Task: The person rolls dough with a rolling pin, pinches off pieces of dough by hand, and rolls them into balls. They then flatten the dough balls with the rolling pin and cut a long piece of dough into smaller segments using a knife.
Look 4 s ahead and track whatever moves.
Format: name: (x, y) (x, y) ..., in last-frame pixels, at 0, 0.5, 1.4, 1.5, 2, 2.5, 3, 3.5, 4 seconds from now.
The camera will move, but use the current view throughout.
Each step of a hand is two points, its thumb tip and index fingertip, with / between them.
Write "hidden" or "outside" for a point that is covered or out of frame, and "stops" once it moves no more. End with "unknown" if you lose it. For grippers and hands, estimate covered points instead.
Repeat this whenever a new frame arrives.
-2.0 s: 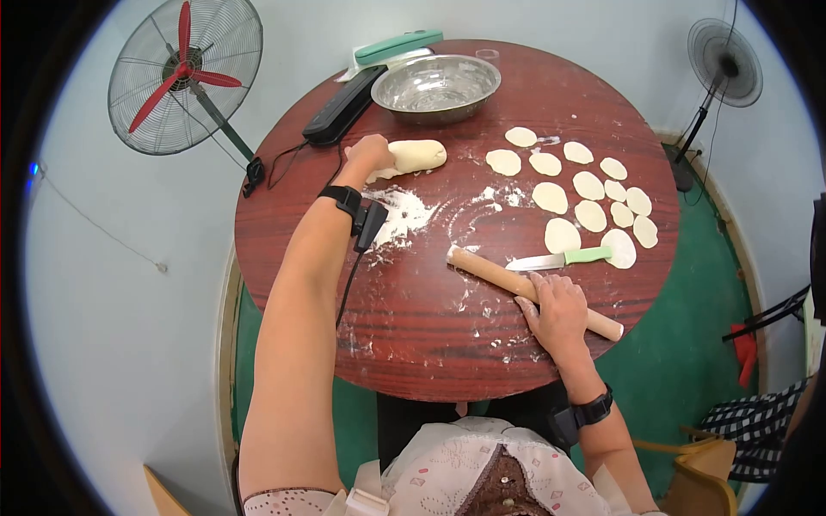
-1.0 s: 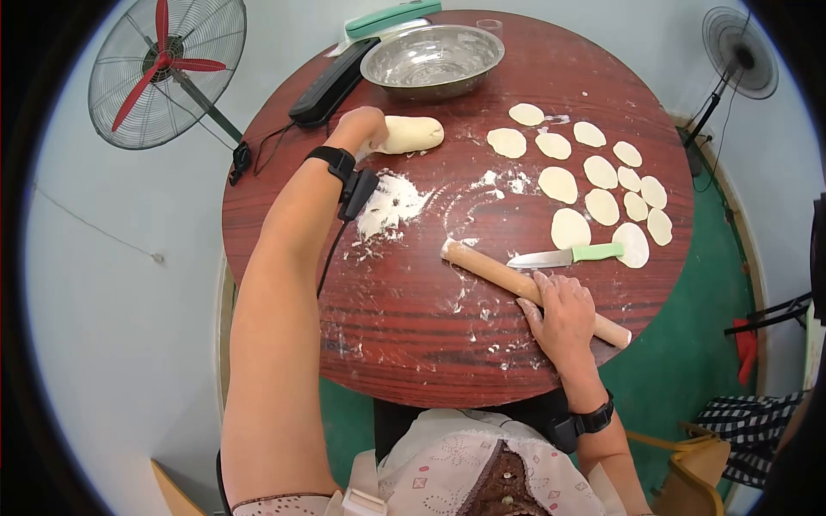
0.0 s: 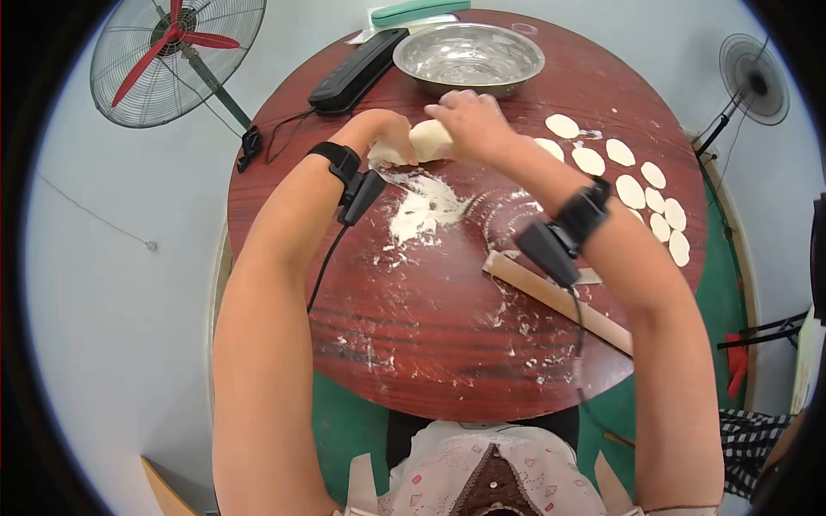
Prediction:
large dough log: (431, 139) (461, 128) (442, 141) (442, 142) (434, 144) (443, 148) (433, 143) (442, 140) (442, 140)
small dough piece: hidden hidden hidden hidden hidden (328, 160) (357, 299) (386, 313) hidden
left hand: (410, 167)/(399, 157) (403, 147)/(398, 149) (385, 134)/(381, 135) (383, 135)/(380, 136) (377, 132)/(375, 136) (336, 177)/(339, 130) (354, 300)/(363, 277) (364, 305)/(382, 272) (398, 337)/(443, 292)
right hand: (441, 155)/(437, 112) (406, 139)/(403, 129) (401, 145)/(407, 121) (406, 161)/(405, 139) (397, 152)/(402, 141) (404, 157)/(406, 130) (447, 163)/(437, 122) (361, 277)/(375, 245) (389, 378)/(388, 318)

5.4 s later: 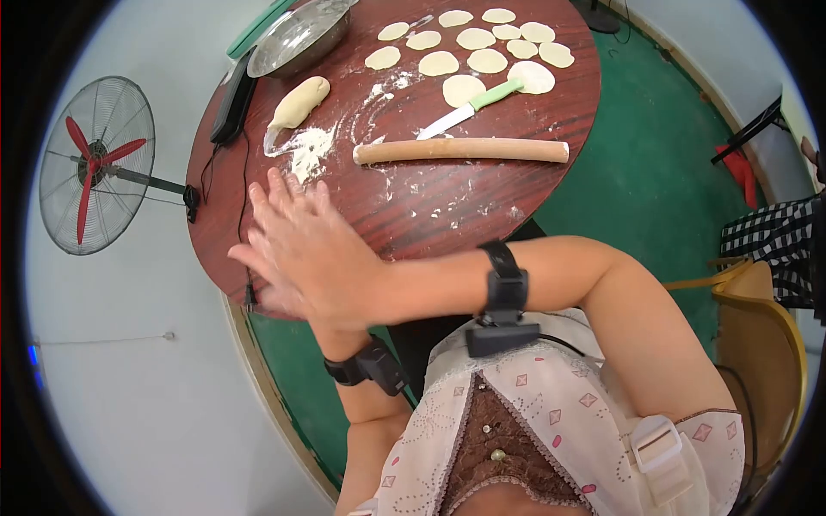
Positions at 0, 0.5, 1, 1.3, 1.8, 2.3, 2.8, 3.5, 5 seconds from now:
small dough piece: hidden hidden hidden hidden (327, 213) (351, 212) (362, 219) (379, 229) (379, 199)
right hand: (263, 283)/(258, 215) (265, 279)/(260, 221) (258, 278)/(252, 220) (257, 244)/(259, 188) (287, 193)/(280, 155) (298, 182)/(307, 141) (281, 215)/(292, 157) (286, 270)/(295, 206) (376, 191)/(368, 178)

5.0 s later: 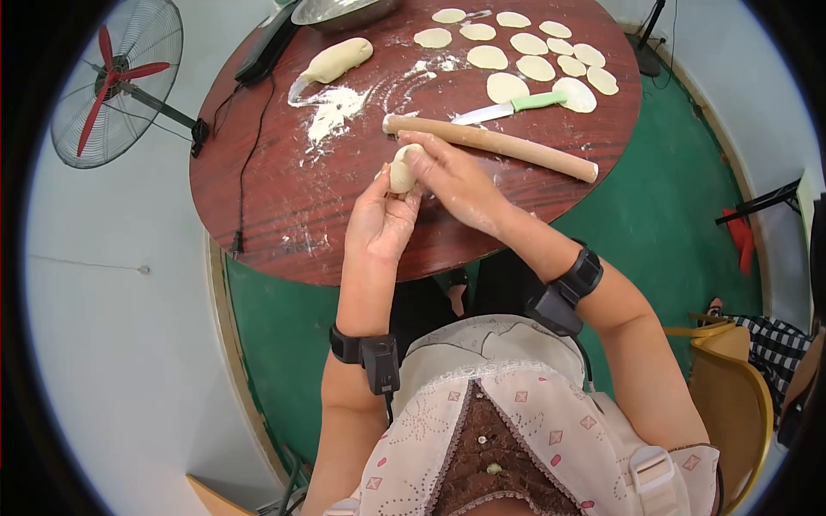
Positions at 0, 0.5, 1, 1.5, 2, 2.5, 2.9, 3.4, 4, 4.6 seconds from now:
left hand: (383, 164)/(398, 156) (372, 177)/(390, 162) (340, 157)/(365, 128) (328, 178)/(354, 145) (341, 170)/(366, 141) (334, 172)/(361, 140) (319, 181)/(344, 144) (307, 174)/(333, 139) (310, 179)/(339, 131) (318, 161)/(368, 130)
right hand: (409, 160)/(400, 146) (412, 102)/(384, 139) (326, 165)/(331, 139) (307, 183)/(333, 148) (308, 180)/(316, 133) (306, 170)/(327, 121) (306, 203)/(333, 145) (303, 213)/(319, 164) (287, 198)/(304, 140) (322, 132)/(323, 100)

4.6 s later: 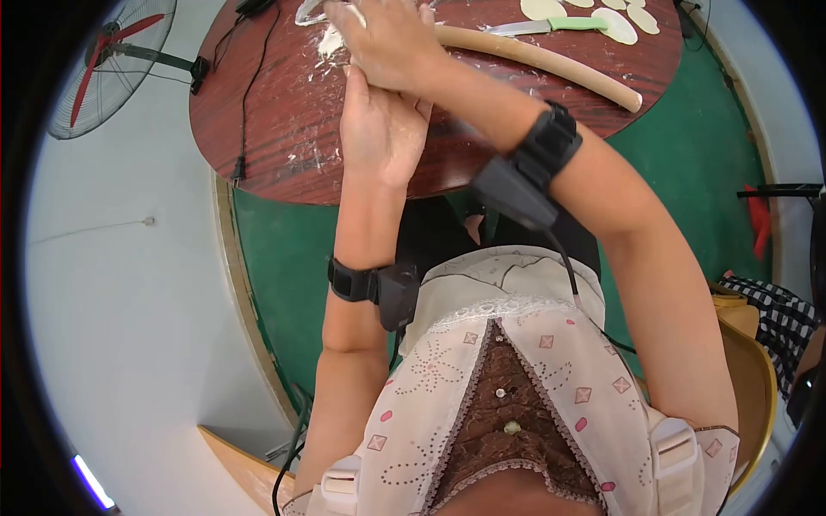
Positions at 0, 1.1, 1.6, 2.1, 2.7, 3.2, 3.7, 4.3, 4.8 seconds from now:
small dough piece: hidden (354, 123) (309, 170) (326, 167) (343, 162) (346, 162) (348, 161) (332, 135) (358, 126)
left hand: (330, 56)/(390, 27) (297, 108)/(347, 84) (275, 151)/(291, 144) (292, 151)/(305, 144) (307, 144)/(323, 136) (307, 145)/(330, 132) (308, 145)/(329, 134) (300, 123)/(330, 97) (313, 118)/(329, 101)
right hand: (334, 29)/outside (314, 95)/(306, 73) (419, 163)/(401, 143) (409, 156)/(404, 145) (409, 140)/(408, 129) (401, 133)/(398, 121) (395, 135)/(394, 118) (346, 151)/(340, 135) (372, 157)/(353, 101)

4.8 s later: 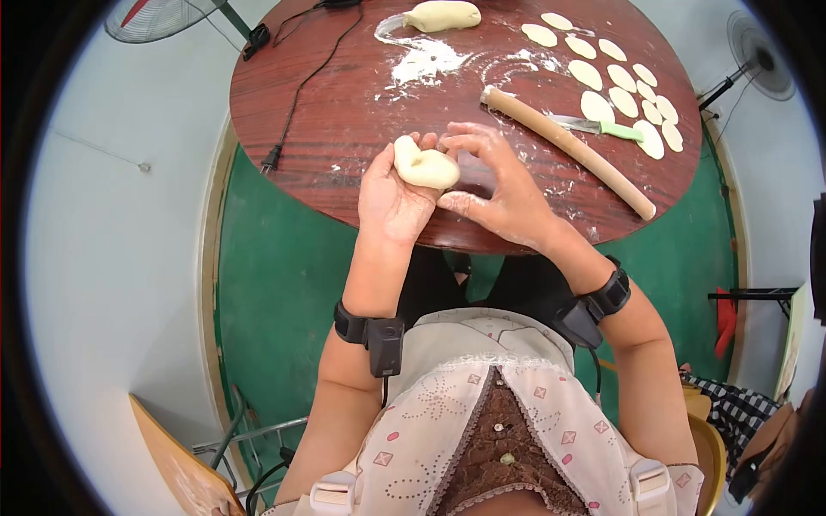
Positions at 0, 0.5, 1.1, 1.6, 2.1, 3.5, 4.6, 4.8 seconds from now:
small dough piece: (425, 166) (435, 169) (450, 173) (445, 132) (435, 114) (459, 186) (422, 150) (415, 153)
left hand: (382, 141)/(408, 132) (419, 108)/(448, 101) (420, 131)/(455, 106) (416, 120)/(463, 99) (398, 108)/(454, 87) (368, 115)/(436, 92) (348, 106)/(391, 122) (339, 104)/(382, 128)
right hand: (444, 204)/(446, 146) (431, 166)/(428, 119) (415, 101)/(433, 63) (431, 84)/(452, 51) (425, 69)/(458, 33) (371, 155)/(406, 90) (450, 98)/(446, 115) (427, 139)/(430, 139)

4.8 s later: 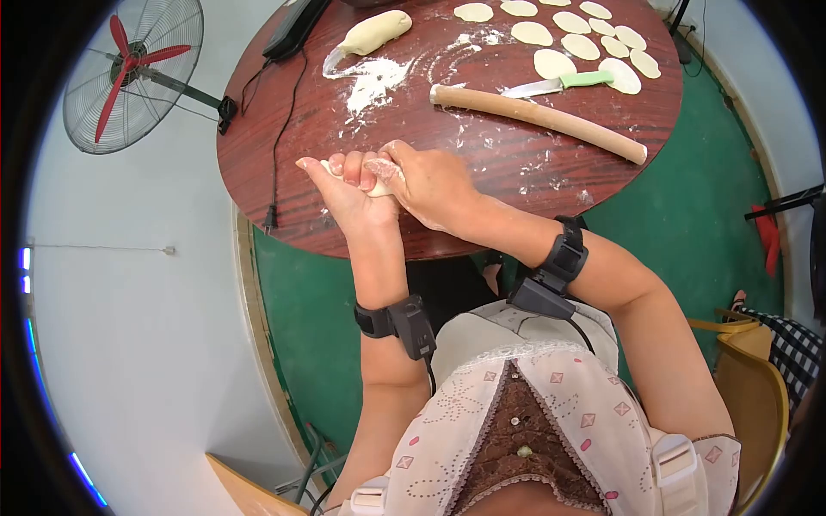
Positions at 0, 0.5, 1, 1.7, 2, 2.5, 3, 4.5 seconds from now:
small dough piece: (374, 182) (359, 168) (384, 166) (420, 192) (427, 188) (395, 216) hidden (418, 194)
left hand: (294, 163)/(336, 171) (271, 186)/(338, 126) (355, 163)/(398, 141) (444, 191)/(436, 182) (459, 198)/(438, 164) (411, 216)/(406, 204) (432, 232)/(419, 220) (426, 205)/(411, 187)
right hand: (376, 167)/(387, 163) (365, 207)/(372, 132) (388, 192)/(400, 178) (394, 175)/(416, 164) (398, 150)/(434, 150) (399, 249)/(408, 196) (408, 234)/(391, 175) (583, 91)/(582, 80)

